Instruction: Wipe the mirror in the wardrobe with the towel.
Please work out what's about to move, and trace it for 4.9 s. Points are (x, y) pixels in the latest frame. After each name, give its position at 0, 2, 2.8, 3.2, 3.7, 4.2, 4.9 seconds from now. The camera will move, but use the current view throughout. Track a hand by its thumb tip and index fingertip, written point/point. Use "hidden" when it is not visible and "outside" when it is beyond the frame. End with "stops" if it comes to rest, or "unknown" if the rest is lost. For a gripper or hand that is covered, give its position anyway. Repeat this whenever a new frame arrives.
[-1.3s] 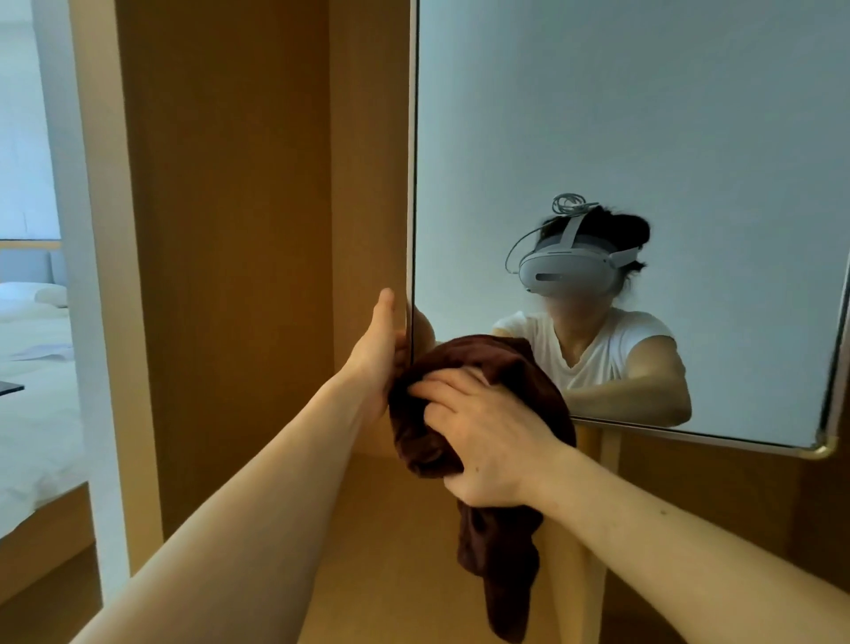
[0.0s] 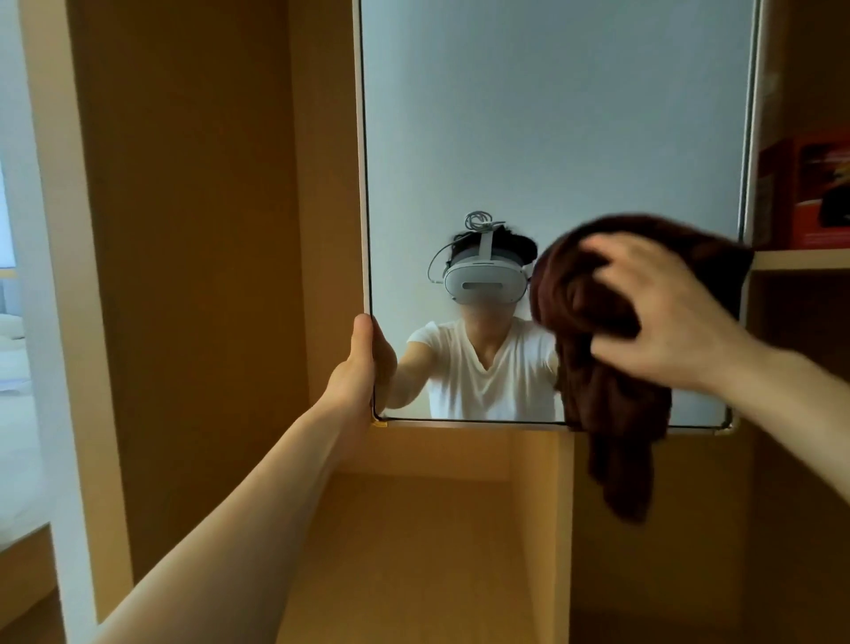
dark brown towel: (614, 319) (520, 139) (449, 257) (491, 222) (499, 365) (477, 383) (750, 295)
left hand: (364, 318)/(388, 359) (370, 316)/(399, 359) (334, 325)/(398, 347) (351, 323)/(396, 355) (390, 324)/(407, 366) (391, 327)/(410, 370) (385, 336)/(400, 378)
right hand: (587, 334)/(588, 287) (468, 204)/(442, 173) (391, 373)/(391, 326) (435, 326)/(432, 281) (463, 472)/(451, 431) (426, 468)/(424, 431) (698, 324)/(710, 268)

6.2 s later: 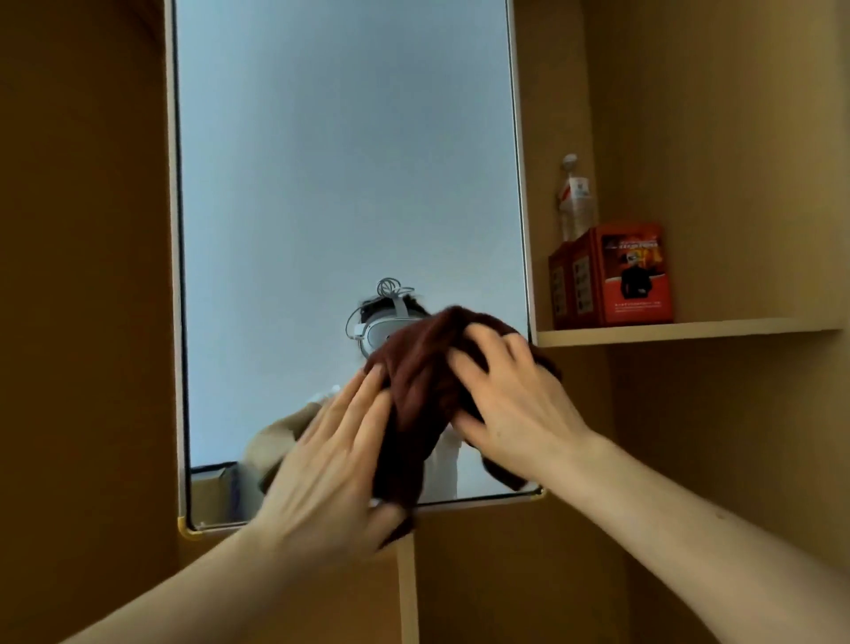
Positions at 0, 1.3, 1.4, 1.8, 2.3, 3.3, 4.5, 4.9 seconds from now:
dark brown towel: (425, 385) (469, 440) (467, 479) (442, 256) (443, 426) (361, 261) (383, 298) (407, 419)
left hand: (395, 487)/(394, 382) (411, 462)/(448, 417) (407, 505)/(449, 465) (381, 302)/(415, 239) (383, 441)/(416, 415) (284, 300)/(326, 250) (312, 360)/(357, 294) (340, 437)/(378, 415)
right hand: (448, 407)/(440, 344) (488, 490)/(495, 444) (494, 523)/(490, 487) (470, 267)/(479, 245) (480, 448)/(478, 424) (398, 272)/(392, 243) (420, 318)/(418, 285) (460, 452)/(441, 422)

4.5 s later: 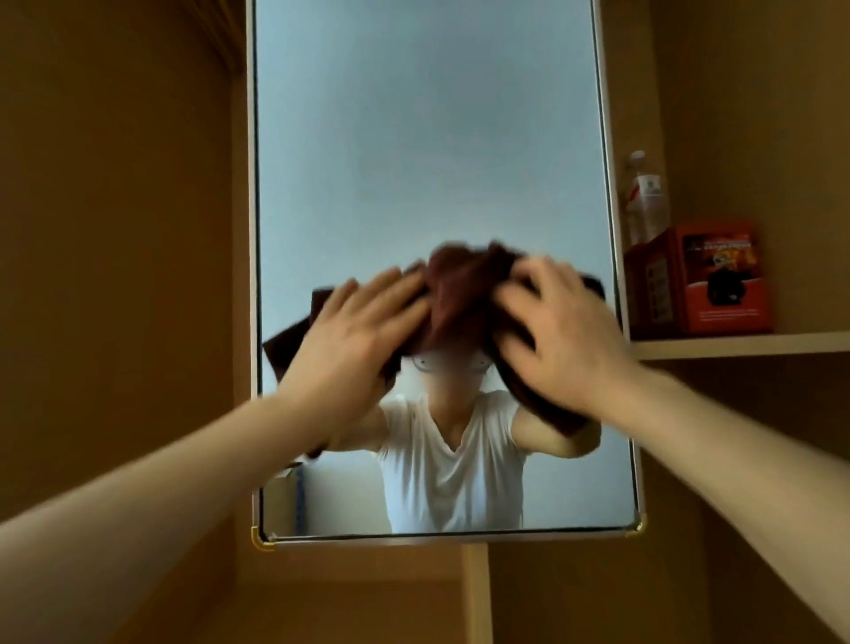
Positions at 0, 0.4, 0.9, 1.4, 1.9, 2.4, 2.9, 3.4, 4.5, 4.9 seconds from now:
dark brown towel: (458, 305) (484, 438) (541, 356) (557, 308) (574, 477) (496, 231) (445, 448) (378, 294) (371, 396) (442, 550)
left hand: (381, 371)/(429, 302) (413, 454)/(452, 432) (484, 364)/(504, 343) (483, 333)/(517, 297) (514, 482)/(545, 465) (417, 273)/(468, 214) (372, 471)/(429, 436) (304, 364)/(351, 292) (304, 490)/(343, 402) (366, 593)/(417, 541)
right hand: (500, 327)/(496, 291) (547, 478)/(522, 443) (581, 383)/(571, 346) (599, 333)/(595, 297) (613, 540)/(619, 495) (544, 240)/(536, 205) (502, 477)/(488, 436) (412, 300)/(404, 268) (412, 402)/(403, 366) (501, 593)/(479, 540)

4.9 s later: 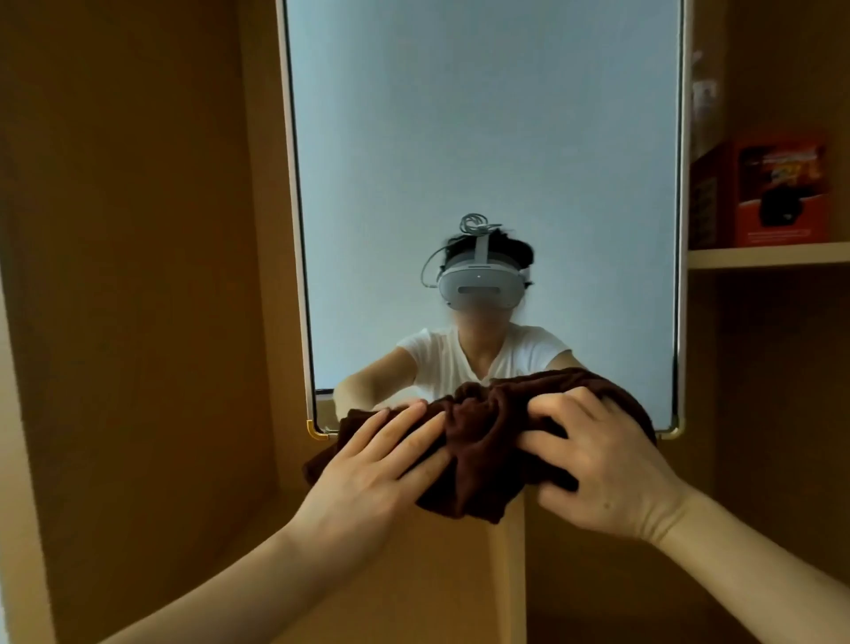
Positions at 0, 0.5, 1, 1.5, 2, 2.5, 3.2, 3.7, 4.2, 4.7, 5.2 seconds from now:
dark brown towel: (481, 445) (529, 449) (540, 483) (562, 466) (428, 481) (612, 487) (366, 398) (333, 442) (461, 461) (684, 401) (682, 319)
left hand: (412, 479)/(457, 437) (463, 478)/(499, 448) (482, 547)/(490, 439) (300, 351)/(321, 375) (309, 348)/(335, 375) (305, 350)/(334, 396) (305, 370)/(338, 381) (263, 370)/(328, 383) (294, 357)/(326, 391) (275, 296)/(289, 323) (316, 220)/(288, 235)
right hand: (536, 481)/(515, 439) (569, 475)/(561, 442) (522, 483)/(577, 443) (526, 483)/(515, 448) (408, 501)/(385, 468) (563, 482)/(554, 448) (349, 364)/(312, 348) (297, 447)/(291, 404) (447, 514)/(417, 501) (673, 420)/(658, 389) (694, 272)/(690, 254)

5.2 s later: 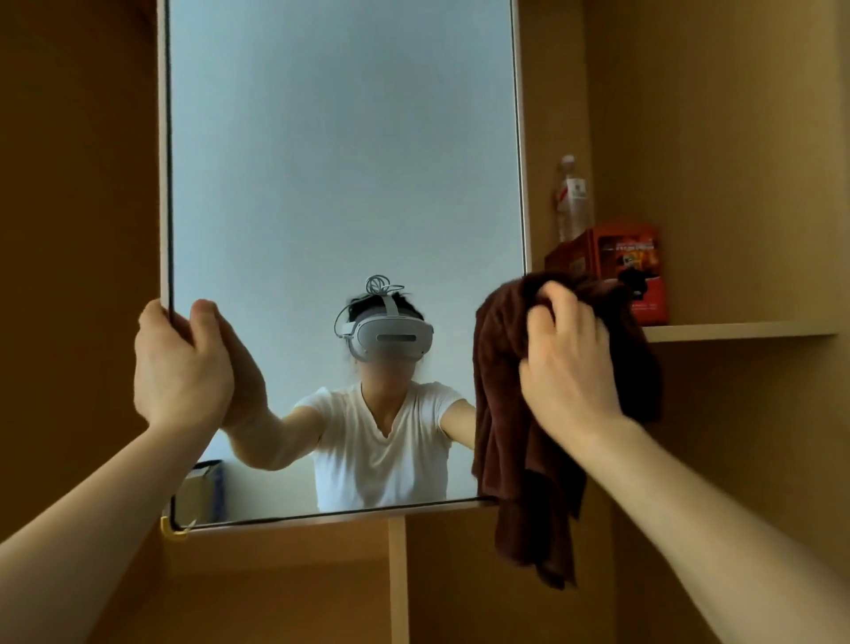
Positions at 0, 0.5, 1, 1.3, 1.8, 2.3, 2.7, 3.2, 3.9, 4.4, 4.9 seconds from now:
dark brown towel: (538, 392) (512, 336) (511, 441) (492, 323) (516, 457) (422, 418) (474, 312) (491, 502) (504, 512) (501, 514) (477, 437)
left hand: (195, 298)/(168, 309) (423, 410)/(409, 316) (421, 429)/(402, 318) (421, 421)/(403, 315) (440, 399)/(424, 307) (419, 571)/(389, 469) (489, 414)/(416, 329) (432, 618)/(416, 571) (407, 636)/(427, 510) (407, 616)/(423, 509) (400, 607)/(417, 534)
right hand: (544, 351)/(541, 335) (496, 276)/(516, 237) (514, 408)/(522, 384) (510, 264)/(514, 237) (513, 419)/(506, 385) (386, 429)/(378, 387) (434, 284)/(453, 231) (456, 530)/(459, 480) (517, 457)/(533, 418) (519, 467)/(535, 444) (504, 378)/(522, 357)

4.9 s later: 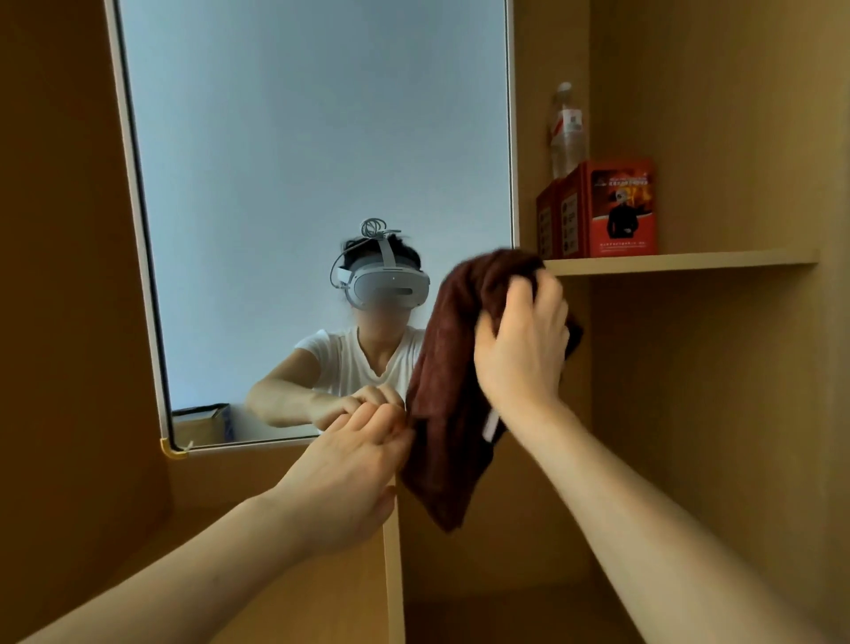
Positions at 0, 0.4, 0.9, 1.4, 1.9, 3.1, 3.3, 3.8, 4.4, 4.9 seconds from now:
dark brown towel: (462, 365) (517, 457) (486, 476) (247, 468) (246, 446) (167, 387) (163, 375) (183, 400) (201, 367) (223, 354)
left hand: (389, 514)/(405, 454) (332, 472)/(342, 451) (145, 405)/(176, 406) (164, 389)/(204, 405) (130, 382)/(192, 394) (143, 309)/(154, 315) (138, 287)/(156, 318) (134, 367)/(165, 351) (159, 309)/(183, 324) (165, 284)/(171, 303)
right hand: (488, 307)/(507, 286) (470, 463)/(462, 445) (462, 487)/(444, 455) (202, 482)/(189, 484) (204, 447)/(173, 442) (192, 332)/(163, 311) (196, 319)/(159, 287) (217, 343)/(199, 328) (219, 270)/(205, 277) (285, 297)/(254, 278)

